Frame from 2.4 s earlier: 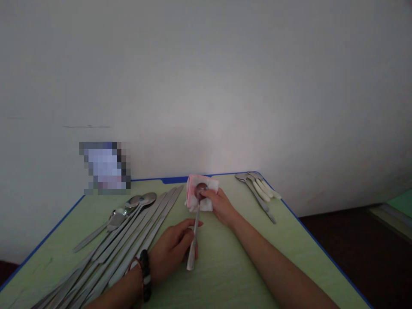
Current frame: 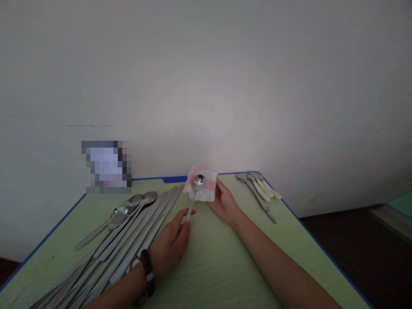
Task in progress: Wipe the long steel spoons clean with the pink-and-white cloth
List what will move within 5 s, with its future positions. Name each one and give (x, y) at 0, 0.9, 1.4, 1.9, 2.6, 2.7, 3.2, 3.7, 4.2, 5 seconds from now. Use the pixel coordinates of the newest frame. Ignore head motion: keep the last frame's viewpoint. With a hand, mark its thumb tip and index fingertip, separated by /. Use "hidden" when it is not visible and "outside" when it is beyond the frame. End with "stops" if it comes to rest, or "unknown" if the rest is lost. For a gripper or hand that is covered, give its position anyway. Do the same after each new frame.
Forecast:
long steel spoon: (191, 206) (195, 214) (196, 215) (195, 217) (193, 219) (193, 218) (195, 220) stops
pink-and-white cloth: (202, 185) (201, 192) (202, 191) (202, 191) (202, 194) (202, 193) (204, 196) stops
left hand: (193, 219)/(195, 212) (196, 226)/(199, 216) (197, 227)/(200, 217) (197, 227)/(200, 216) (197, 228)/(193, 206) (197, 230)/(193, 206) (197, 232)/(198, 208) (198, 231)/(195, 204) (199, 239)/(197, 206) (198, 240)/(194, 203)
right hand: (214, 177)/(205, 179) (202, 187)/(202, 188) (202, 189)/(202, 185) (204, 185)/(204, 186) (206, 182)/(202, 186) (204, 184)/(201, 186) (207, 195)/(204, 186) (203, 185)/(203, 185) (207, 193)/(206, 187) (207, 191)/(206, 187)

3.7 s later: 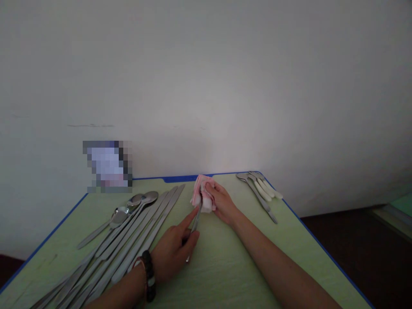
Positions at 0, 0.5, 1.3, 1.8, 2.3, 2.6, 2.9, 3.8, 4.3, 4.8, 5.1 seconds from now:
left hand: (198, 230)/(196, 204) (199, 238)/(197, 205) stops
right hand: (204, 184)/(203, 185) (208, 192)/(206, 186) (207, 190)/(206, 186) (206, 190)/(205, 187) (205, 190)/(204, 187) (205, 190)/(204, 187) (202, 191)/(202, 186) (202, 188)/(201, 190) (204, 193)/(203, 193) (204, 187)/(202, 188) (204, 186)/(202, 189)

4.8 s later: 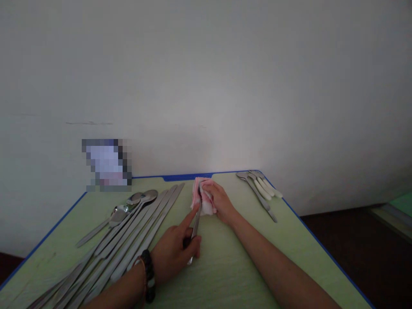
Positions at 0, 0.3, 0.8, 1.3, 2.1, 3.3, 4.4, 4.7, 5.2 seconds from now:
long steel spoon: (196, 221) (196, 220) (196, 221) (197, 219) (198, 219) (201, 213) (202, 213) (204, 213) (198, 209)
left hand: (199, 237)/(198, 204) (199, 238)/(195, 203) (199, 238)/(197, 203) (199, 237)/(199, 204) (199, 233)/(201, 204) (199, 232)/(203, 208) (199, 237)/(208, 219) (203, 242)/(211, 224) (196, 228)/(204, 219)
right hand: (204, 186)/(201, 187) (203, 184)/(202, 188) (202, 188)/(201, 189) (203, 183)/(201, 187) (203, 184)/(202, 182) (209, 177)/(200, 184) (213, 174)/(204, 181) (211, 175)/(204, 182) (204, 183)/(197, 190)

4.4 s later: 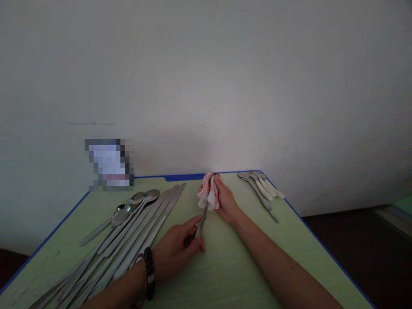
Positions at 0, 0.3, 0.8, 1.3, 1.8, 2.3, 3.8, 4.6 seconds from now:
long steel spoon: (205, 212) (207, 212) (200, 208) (206, 209) (203, 202) (206, 209) (205, 211) (205, 202)
left hand: (202, 236)/(211, 218) (205, 241)/(214, 223) (198, 227)/(206, 219) (203, 231)/(210, 224) (203, 223)/(203, 234) (206, 231)/(198, 239) (209, 237)/(202, 249) (203, 222)/(202, 223)
right hand: (215, 173)/(206, 180) (214, 174)/(207, 181) (206, 182)/(199, 190) (218, 173)/(210, 178) (207, 183)/(200, 191) (213, 180)/(204, 187) (216, 181)/(206, 188) (215, 177)/(206, 185)

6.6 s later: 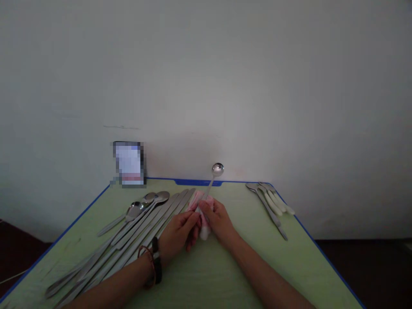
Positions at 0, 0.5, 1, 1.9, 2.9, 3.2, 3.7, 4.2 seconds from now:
long steel spoon: (206, 196) (207, 211) (205, 210) (205, 215) (209, 219) stops
pink-and-white cloth: (202, 213) (208, 206) (210, 208) (218, 201) (218, 197) (214, 198) (213, 199) (219, 196)
left hand: (202, 210)/(200, 227) (209, 229)/(206, 245) (205, 221)/(203, 236) (204, 224)/(196, 240) (206, 232)/(200, 247) (206, 230)/(200, 248) (204, 227)/(199, 245) (206, 232)/(197, 251)
right hand: (202, 201)/(197, 206) (211, 191)/(204, 197) (218, 185)/(205, 190) (232, 185)/(219, 186) (218, 190)/(222, 180) (220, 186)/(215, 182) (216, 193)/(210, 186) (218, 188)/(217, 185)

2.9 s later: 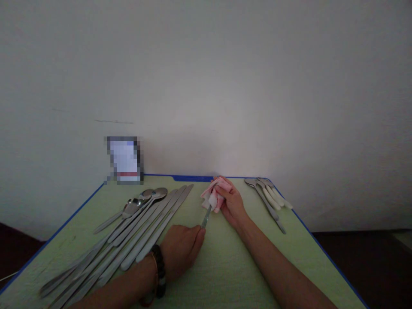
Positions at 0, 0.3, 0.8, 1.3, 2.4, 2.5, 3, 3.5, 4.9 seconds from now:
long steel spoon: (207, 216) (206, 218) (204, 215) (206, 216) (205, 219) (205, 219) (203, 219) (204, 207) (271, 199)
left hand: (205, 229)/(199, 244) (204, 227)/(198, 245) (202, 224)/(198, 242) (204, 229)/(196, 248) (204, 229)/(194, 248) (203, 227)/(193, 248) (204, 226)/(194, 246) (201, 215)/(194, 238) (211, 217)/(216, 210)
right hand: (216, 186)/(220, 177) (218, 183)/(213, 179) (213, 189)/(208, 183) (216, 185)/(215, 182) (215, 183)/(211, 188) (214, 184)/(208, 191) (214, 185)/(209, 187) (229, 179)/(216, 177) (268, 196)/(263, 192)

